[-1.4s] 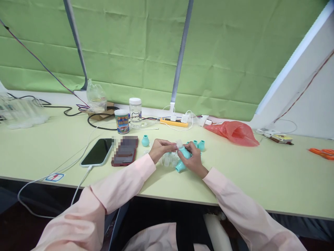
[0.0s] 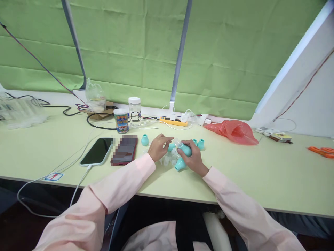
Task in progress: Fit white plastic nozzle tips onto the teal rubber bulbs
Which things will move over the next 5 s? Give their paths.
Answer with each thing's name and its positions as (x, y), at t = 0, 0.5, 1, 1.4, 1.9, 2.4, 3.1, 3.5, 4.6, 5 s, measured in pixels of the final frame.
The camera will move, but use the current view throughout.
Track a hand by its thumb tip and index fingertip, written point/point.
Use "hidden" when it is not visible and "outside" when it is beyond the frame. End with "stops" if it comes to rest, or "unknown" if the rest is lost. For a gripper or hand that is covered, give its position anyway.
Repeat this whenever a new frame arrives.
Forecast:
teal rubber bulb: (186, 150) (178, 158) (185, 155) (210, 133) (210, 136) (208, 144) stops
white plastic nozzle tip: (177, 144) (171, 144) (164, 144) (164, 136) (163, 140) (162, 142) (169, 141) (172, 147) (173, 150) (176, 150)
left hand: (168, 142)/(174, 140) (178, 147)/(169, 158) (167, 131)/(161, 146) (164, 130)/(163, 140) (167, 141)/(163, 140) (164, 142)/(164, 140) (174, 144)/(175, 139) (177, 149)/(176, 149) (172, 147)/(171, 146) (175, 151)/(176, 150)
right hand: (179, 151)/(181, 144) (173, 158)/(173, 154) (177, 156)/(177, 153) (207, 131)/(208, 130) (211, 133)/(212, 133) (209, 135)/(212, 132) (172, 157)/(173, 148) (175, 153)/(175, 148) (176, 151)/(174, 150) (177, 149)/(174, 151)

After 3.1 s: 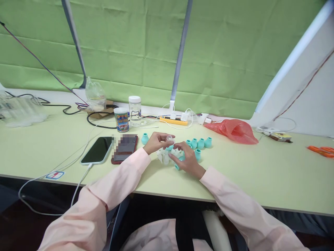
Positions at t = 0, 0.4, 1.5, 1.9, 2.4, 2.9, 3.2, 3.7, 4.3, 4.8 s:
white plastic nozzle tip: (170, 139) (173, 146) (174, 149) (176, 149) (176, 148) (176, 147) (175, 148) (175, 148) (175, 149) (178, 148)
left hand: (174, 143)/(175, 138) (177, 147)/(176, 147) (172, 146)/(171, 145) (176, 150)/(176, 149) (175, 150)/(176, 149) (176, 147)/(176, 148) (177, 146)/(176, 146) (178, 148)/(172, 148) (177, 145)/(170, 149) (177, 149)/(172, 148)
right hand: (172, 156)/(174, 147) (175, 152)/(175, 147) (176, 150)/(174, 149) (177, 148)/(174, 150) (178, 147)/(175, 150) (177, 147)/(175, 149) (178, 148)/(175, 147) (177, 149)/(172, 146) (177, 148)/(173, 148) (176, 153)/(175, 146)

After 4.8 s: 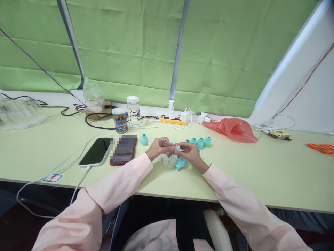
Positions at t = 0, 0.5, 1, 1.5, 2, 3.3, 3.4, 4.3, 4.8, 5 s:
teal rubber bulb: (144, 140) (152, 141) (159, 143) (167, 144) (164, 148) (164, 147) (165, 147) (160, 144) stops
white plastic nozzle tip: (177, 149) (181, 145) (181, 147) (176, 145) (175, 148) (175, 152) (175, 151) (166, 134) (170, 139) (171, 142)
left hand: (176, 149)/(171, 148) (153, 135)/(152, 126) (148, 137)/(150, 132) (168, 136)/(170, 130) (167, 141)/(167, 144) (169, 142)/(167, 151) (170, 142)/(168, 152) (166, 137)/(167, 135) (170, 142)/(170, 140) (174, 144)/(173, 142)
right hand: (175, 153)/(174, 146) (178, 148)/(178, 145) (178, 149)/(183, 149) (177, 149)/(173, 146) (176, 152)/(175, 147) (174, 153)/(172, 148) (174, 152)/(172, 148) (178, 149)/(177, 147) (173, 149)/(175, 151) (177, 142)/(178, 143)

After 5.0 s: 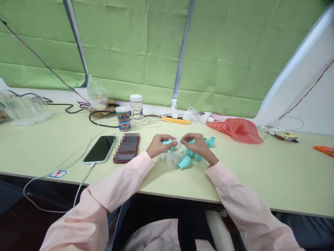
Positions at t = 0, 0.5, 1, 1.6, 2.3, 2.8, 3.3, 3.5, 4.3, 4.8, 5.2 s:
teal rubber bulb: (166, 143) (166, 143) (166, 145) (168, 143) (179, 126) (182, 137) stops
white plastic nozzle tip: (175, 142) (177, 142) (179, 144) (180, 142) (190, 127) (186, 129) stops
white plastic nozzle tip: hidden hidden hidden hidden hidden hidden hidden hidden hidden (172, 182) (162, 169)
left hand: (178, 144)/(177, 142) (177, 143)/(176, 145) (177, 146)/(177, 144) (178, 146)/(178, 143) (165, 131)/(167, 125) (155, 137)/(159, 135) (160, 144)/(163, 139) (156, 144)/(158, 142) (156, 151)/(156, 149) (157, 149)/(156, 148) (156, 146)/(155, 145)
right hand: (181, 141)/(181, 142) (186, 141)/(186, 140) (187, 146)/(183, 142) (186, 144)/(182, 141) (196, 127)/(195, 127) (188, 126)/(189, 127) (184, 130)/(186, 129) (186, 127)/(189, 124) (167, 151)/(166, 147) (177, 184)/(170, 180) (165, 175)/(162, 170)

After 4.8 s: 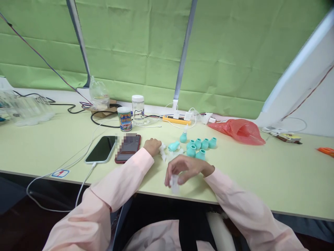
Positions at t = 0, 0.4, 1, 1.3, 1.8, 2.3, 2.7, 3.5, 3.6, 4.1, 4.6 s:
white plastic nozzle tip: (174, 183) (164, 170) (163, 158) (181, 150) (179, 149) (181, 147) (182, 146) (181, 146) (181, 146) (180, 146) (185, 143)
left hand: (158, 149)/(158, 148) (157, 147)/(157, 145) (163, 137)/(162, 138) (175, 145)/(175, 144) (179, 147)/(179, 146) (178, 146)/(182, 143) (180, 151)/(184, 143) (179, 150)/(182, 143) (179, 151)/(182, 144) (178, 150)/(181, 143) (174, 143)/(175, 138)
right hand: (179, 184)/(172, 181) (166, 175)/(164, 170) (164, 161)/(164, 157) (184, 152)/(183, 147) (183, 152)/(181, 146) (185, 149)/(182, 144) (184, 148)/(182, 142) (183, 150)/(181, 142) (182, 150)/(181, 143) (183, 150)/(181, 142) (185, 146)/(186, 141)

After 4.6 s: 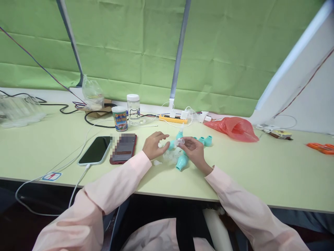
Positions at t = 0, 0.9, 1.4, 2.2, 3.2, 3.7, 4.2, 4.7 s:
teal rubber bulb: (171, 145) (170, 140) (163, 140) (165, 143) (167, 145) (165, 148) (166, 145) (165, 140)
white plastic nozzle tip: (180, 142) (180, 138) (176, 143) (177, 147) (178, 150) (176, 155) (178, 151) (179, 142)
left hand: (169, 143)/(170, 137) (172, 145)/(170, 137) (169, 143)/(172, 139) (174, 151)/(173, 144) (174, 155)/(176, 146) (171, 157)/(174, 152) (174, 154)/(175, 149) (175, 145)/(174, 141)
right hand: (180, 145)/(181, 140) (186, 140)/(186, 137) (180, 148)/(180, 141) (178, 151)/(178, 146) (184, 156)/(180, 140) (179, 160)/(175, 153) (178, 155)/(174, 150) (180, 146)/(177, 138)

